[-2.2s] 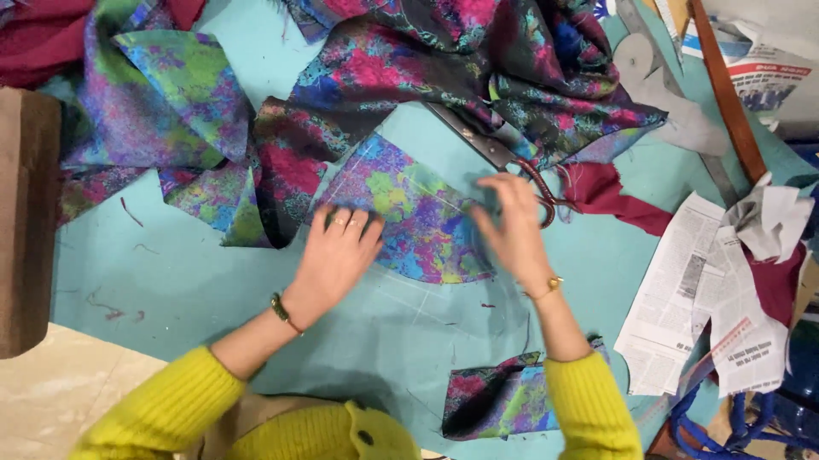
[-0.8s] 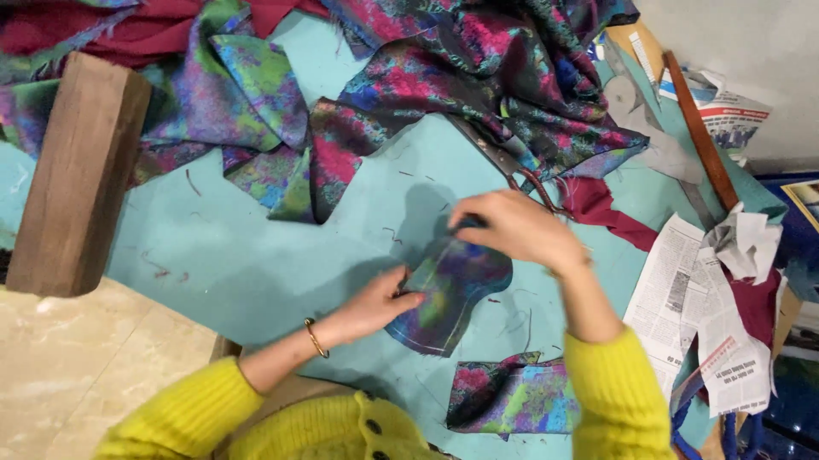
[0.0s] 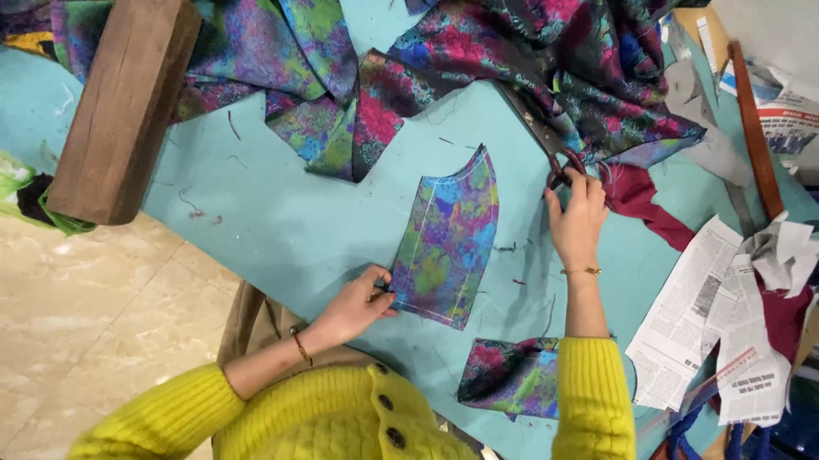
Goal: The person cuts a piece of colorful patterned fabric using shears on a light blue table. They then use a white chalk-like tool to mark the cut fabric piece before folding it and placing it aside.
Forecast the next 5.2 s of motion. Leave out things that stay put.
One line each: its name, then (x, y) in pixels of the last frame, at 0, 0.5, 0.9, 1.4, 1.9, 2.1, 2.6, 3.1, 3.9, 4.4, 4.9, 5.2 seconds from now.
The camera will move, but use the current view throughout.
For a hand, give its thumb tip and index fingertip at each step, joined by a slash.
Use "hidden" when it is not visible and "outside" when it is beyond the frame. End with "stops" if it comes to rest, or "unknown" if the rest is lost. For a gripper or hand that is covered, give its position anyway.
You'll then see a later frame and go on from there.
large tailor's shears: (548, 141) (550, 143) (547, 147) (540, 175) (555, 272) (526, 297) (512, 319) (531, 334) (577, 390) (472, 376) (456, 377) (454, 380)
left hand: (391, 296)/(392, 285) (379, 307)/(379, 301) (426, 275)/(429, 244) (427, 276)/(428, 245) (427, 278)/(428, 245) (426, 279)/(428, 245) (434, 280)/(428, 245) (466, 289)/(468, 259) (478, 294)/(477, 259) (466, 281)/(477, 260) (455, 270)/(467, 260) (391, 241)/(402, 233)
right hand: (550, 193)/(568, 170) (566, 202)/(586, 174) (563, 210)/(580, 180) (547, 248)/(553, 233) (536, 344)/(542, 338) (515, 365)/(520, 356) (500, 383)/(504, 377) (515, 393)/(516, 390) (526, 431)/(529, 402) (468, 400)/(454, 370) (451, 402)/(437, 375) (451, 403)/(437, 373)

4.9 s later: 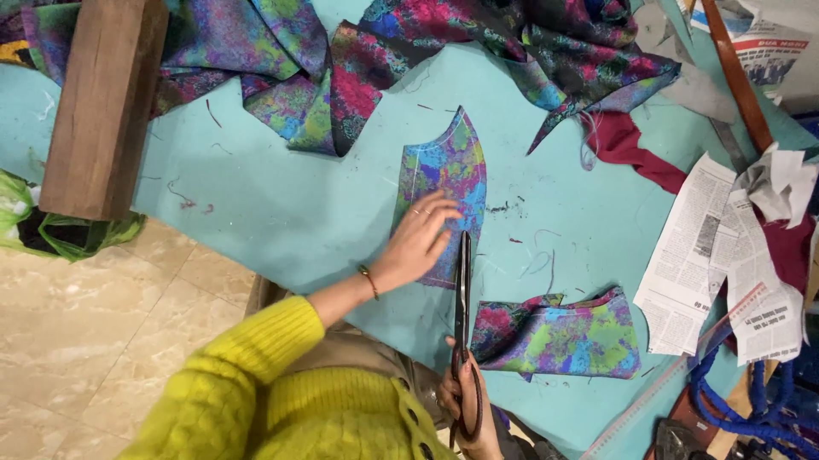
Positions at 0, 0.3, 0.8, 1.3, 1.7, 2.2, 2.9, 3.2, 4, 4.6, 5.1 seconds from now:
large tailor's shears: (462, 335) (461, 338) (460, 337) (460, 336) (458, 339) (458, 339) (466, 335) (506, 308) (526, 280) stops
left hand: (447, 229)/(457, 218) (380, 207)/(390, 198) (374, 238)/(398, 232) (394, 255)/(400, 232) (398, 259)/(401, 231) (400, 258)/(405, 232) (418, 267)/(418, 223) (420, 264)/(415, 223) (424, 265)/(419, 222) stops
right hand: (460, 361)/(444, 339) (461, 361)/(445, 337) (461, 364)/(444, 336) (460, 363)/(444, 335) (456, 364)/(439, 338) (455, 363)/(440, 336) (462, 363)/(450, 336) (483, 341)/(512, 325) (487, 260)/(497, 251) (477, 209)/(487, 208) (478, 208)/(487, 206)

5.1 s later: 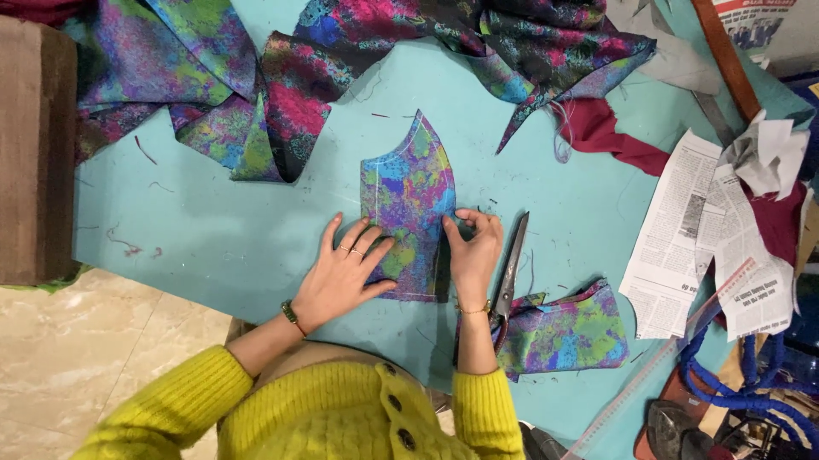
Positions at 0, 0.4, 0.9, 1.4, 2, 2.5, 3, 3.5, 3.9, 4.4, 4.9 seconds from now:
large tailor's shears: (505, 293) (505, 293) (505, 293) (505, 293) (505, 293) (505, 293) (502, 297) (504, 302) (508, 389) (427, 407) (424, 403)
left hand: (400, 283)/(391, 241) (399, 268)/(392, 233) (406, 279)/(403, 241) (408, 274)/(404, 236) (409, 266)/(407, 233) (419, 229)/(421, 207) (425, 236)/(424, 208) (426, 239)/(425, 209) (419, 241)/(425, 212) (405, 243)/(427, 215) (411, 243)/(429, 214)
right hand: (448, 219)/(458, 216) (433, 194)/(440, 177) (415, 186)/(418, 166) (415, 185)/(419, 165) (417, 184)/(425, 164) (421, 185)/(429, 164) (475, 331)/(495, 315) (477, 353)/(511, 334) (469, 414)/(468, 401) (431, 438)/(411, 393) (428, 430)/(399, 409)

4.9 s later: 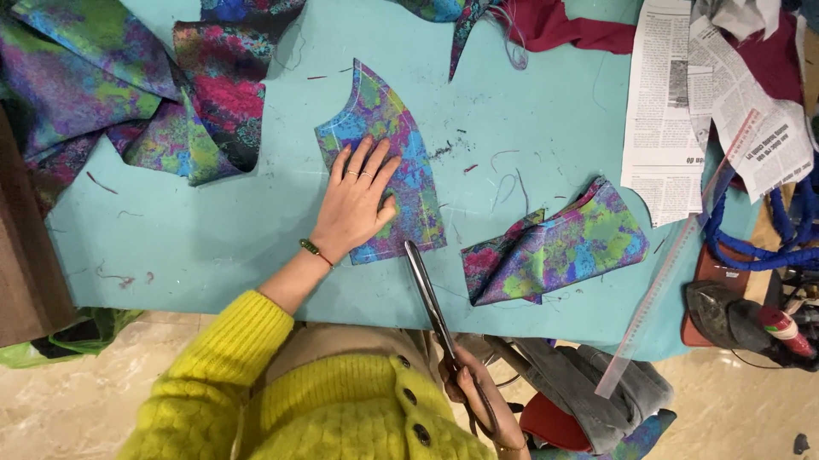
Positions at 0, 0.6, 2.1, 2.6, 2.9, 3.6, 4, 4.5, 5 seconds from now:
large tailor's shears: (444, 339) (442, 336) (459, 326) (458, 316) (457, 315) (456, 314) (456, 315) (448, 308) (443, 295)
left hand: (390, 194)/(398, 159) (399, 195)/(400, 156) (408, 202)/(402, 158) stops
right hand: (455, 362)/(425, 353) (459, 358)/(428, 348) (467, 347)/(442, 324) (462, 338)/(437, 321) (461, 333)/(438, 322) (457, 332)/(435, 320) (457, 330)/(437, 327) (449, 323)/(430, 332) (442, 308)/(431, 327)

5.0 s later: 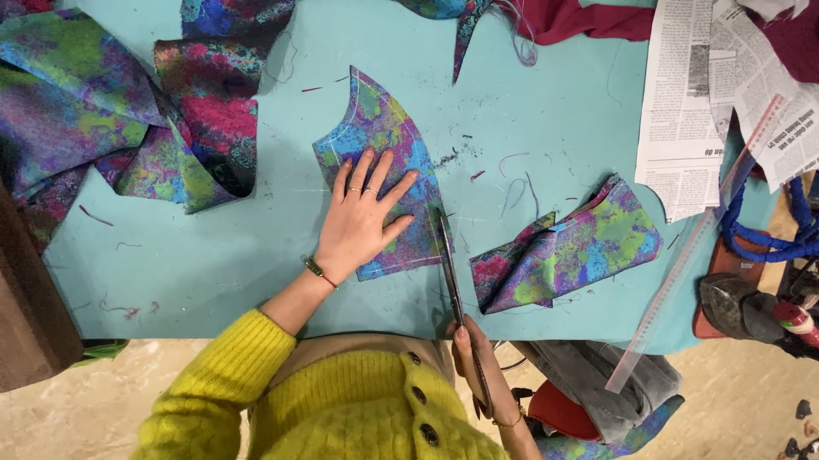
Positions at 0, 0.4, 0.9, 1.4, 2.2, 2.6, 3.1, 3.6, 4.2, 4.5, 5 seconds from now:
large tailor's shears: (458, 313) (455, 300) (450, 289) (449, 268) (447, 246) (448, 252) (447, 239) (451, 237) (453, 233) (473, 274) (459, 361)
left hand: (415, 215)/(416, 171) (414, 215)/(414, 170) (413, 216)/(412, 167) (414, 214)/(405, 161) (415, 214)/(406, 160) (417, 212)/(410, 160) (417, 211)/(410, 160) (416, 211)/(409, 161) (415, 211)/(409, 162) (415, 215)/(407, 162) (409, 213)/(401, 165)
right hand: (457, 326)/(446, 342) (451, 317)/(441, 336) (448, 303)/(445, 326) (442, 285)/(439, 305) (441, 264)/(442, 286) (446, 267)/(434, 289) (445, 253)/(434, 272) (451, 251)/(441, 274) (455, 244)/(444, 266) (473, 299)/(452, 311) (470, 383)/(451, 391)

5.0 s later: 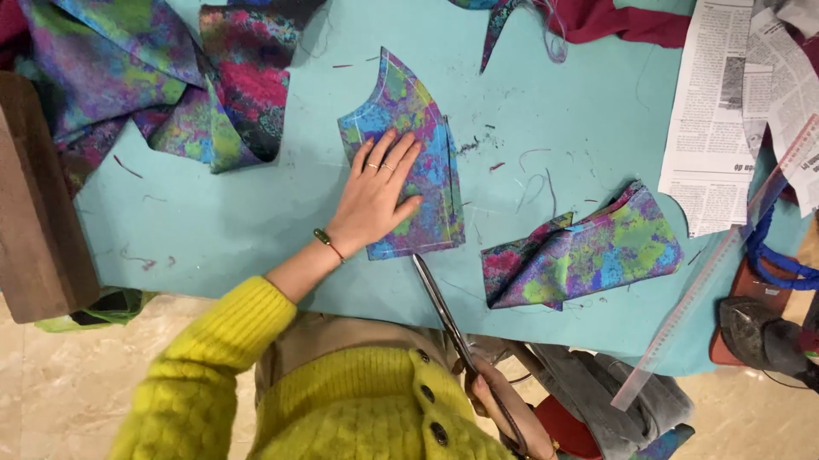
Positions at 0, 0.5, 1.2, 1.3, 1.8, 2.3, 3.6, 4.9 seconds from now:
large tailor's shears: (461, 349) (469, 351) (402, 377) (398, 370) (393, 340) (385, 331) (378, 324) (373, 304)
left hand: (423, 195)/(420, 145) (407, 195)/(420, 141) (391, 198)/(416, 145) (391, 199)/(415, 145) (390, 200)/(417, 143) (386, 201)/(417, 143) (378, 186)/(414, 143) (376, 178)/(415, 145)
right hand: (469, 371)/(450, 379) (487, 373)/(467, 379) (422, 399)/(385, 374) (415, 392)/(382, 367) (405, 362)/(371, 350) (386, 356)/(364, 343) (377, 340)/(371, 361) (370, 324)/(369, 348)

